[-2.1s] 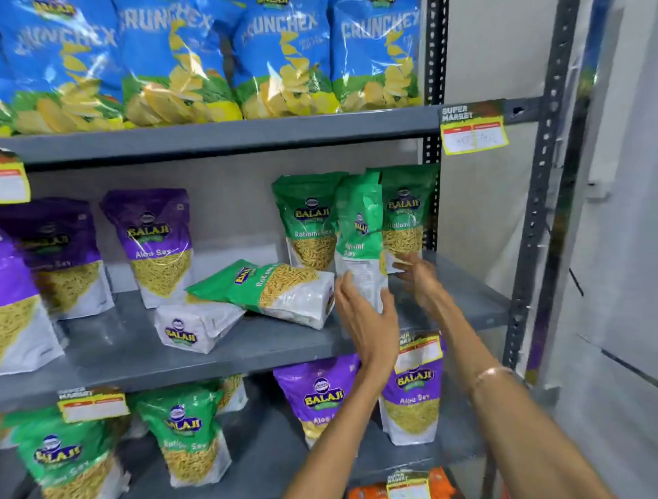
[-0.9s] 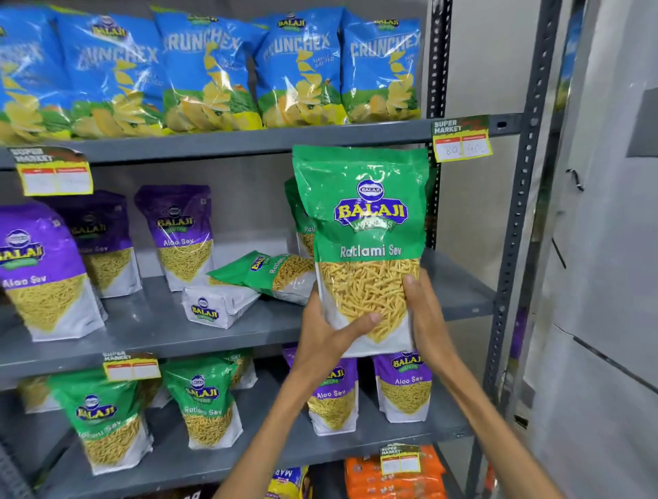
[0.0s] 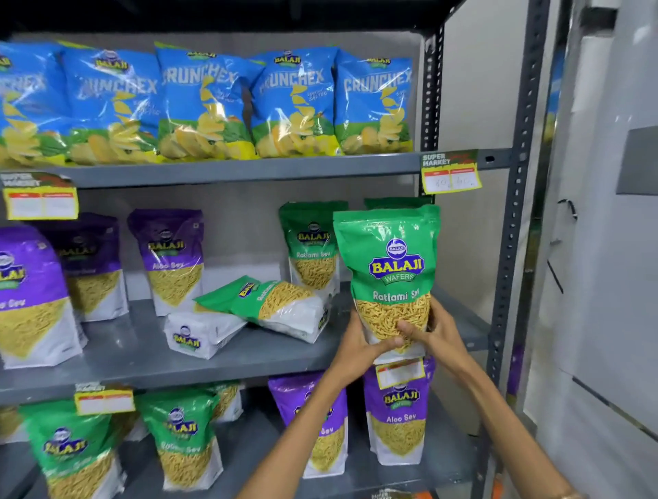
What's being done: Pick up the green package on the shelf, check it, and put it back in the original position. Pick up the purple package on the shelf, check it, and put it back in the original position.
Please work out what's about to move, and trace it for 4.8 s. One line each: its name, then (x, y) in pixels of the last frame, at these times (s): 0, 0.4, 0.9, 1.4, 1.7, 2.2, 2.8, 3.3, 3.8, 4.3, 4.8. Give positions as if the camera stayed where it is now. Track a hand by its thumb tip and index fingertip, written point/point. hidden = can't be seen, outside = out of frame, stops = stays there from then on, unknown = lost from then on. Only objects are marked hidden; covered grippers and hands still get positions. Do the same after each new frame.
green Balaji Ratlami Sev pouch: (392, 281) (414, 262) (406, 259) (413, 259) stops
green Balaji Ratlami Sev pouch: (269, 306) (269, 306) (269, 306) (269, 306) (278, 306) (270, 300) (260, 290) (311, 276) (317, 267) stops
left hand: (399, 346)/(376, 308) (425, 305)/(397, 289) (411, 306)/(375, 282) (280, 295)/(264, 329) (292, 299)/(286, 311) (253, 343)/(261, 334) (217, 359)/(222, 310) (294, 321)/(286, 295) (302, 306)/(282, 281) (176, 296)/(167, 299) (200, 319)/(200, 324)
right hand: (396, 326)/(407, 299) (418, 294)/(426, 275) (416, 293)/(433, 284) (292, 267)/(300, 275) (292, 277)/(311, 288) (287, 336)/(306, 333) (266, 370)/(295, 343) (312, 327)/(334, 303) (324, 321)/(351, 291) (231, 307)/(244, 321) (203, 313)/(218, 313)

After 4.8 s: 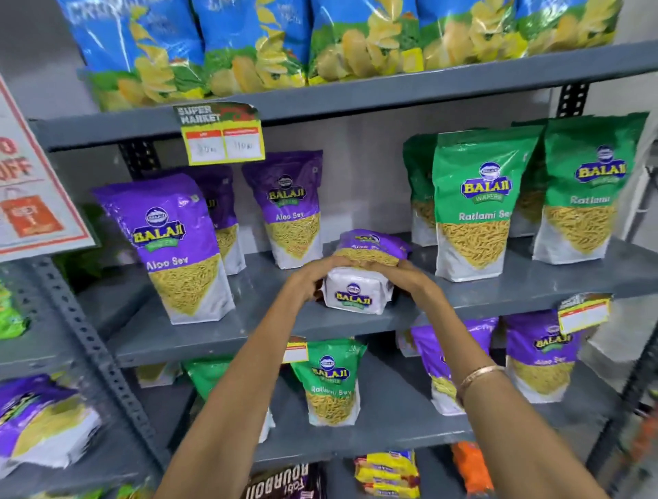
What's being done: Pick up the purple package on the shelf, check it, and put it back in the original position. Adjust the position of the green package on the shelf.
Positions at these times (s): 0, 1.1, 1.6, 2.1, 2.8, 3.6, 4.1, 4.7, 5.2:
purple Balaji Aloo Sev pouch: (363, 270) (393, 255) (327, 234) (288, 234) (290, 233) stops
left hand: (358, 269)/(354, 275) (380, 341)/(337, 281) (326, 282)/(308, 253) (293, 288)/(270, 258) (287, 302)/(274, 272) (287, 310)/(265, 278) (439, 280)/(421, 251) (482, 274)/(451, 246) (484, 282)/(461, 248)
right hand: (364, 263)/(370, 263) (414, 333)/(437, 272) (340, 276)/(348, 240) (302, 279)/(314, 255) (296, 299)/(316, 266) (297, 304)/(322, 260) (477, 268)/(482, 261) (491, 267)/(494, 244) (494, 271)/(504, 244)

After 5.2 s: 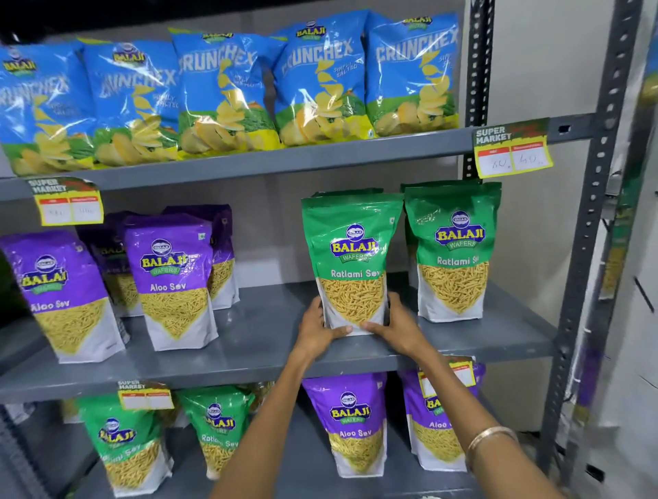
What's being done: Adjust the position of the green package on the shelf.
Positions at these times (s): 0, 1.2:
left hand: (352, 338)/(337, 302) (451, 317)/(428, 294)
right hand: (362, 327)/(383, 300) (453, 312)/(480, 289)

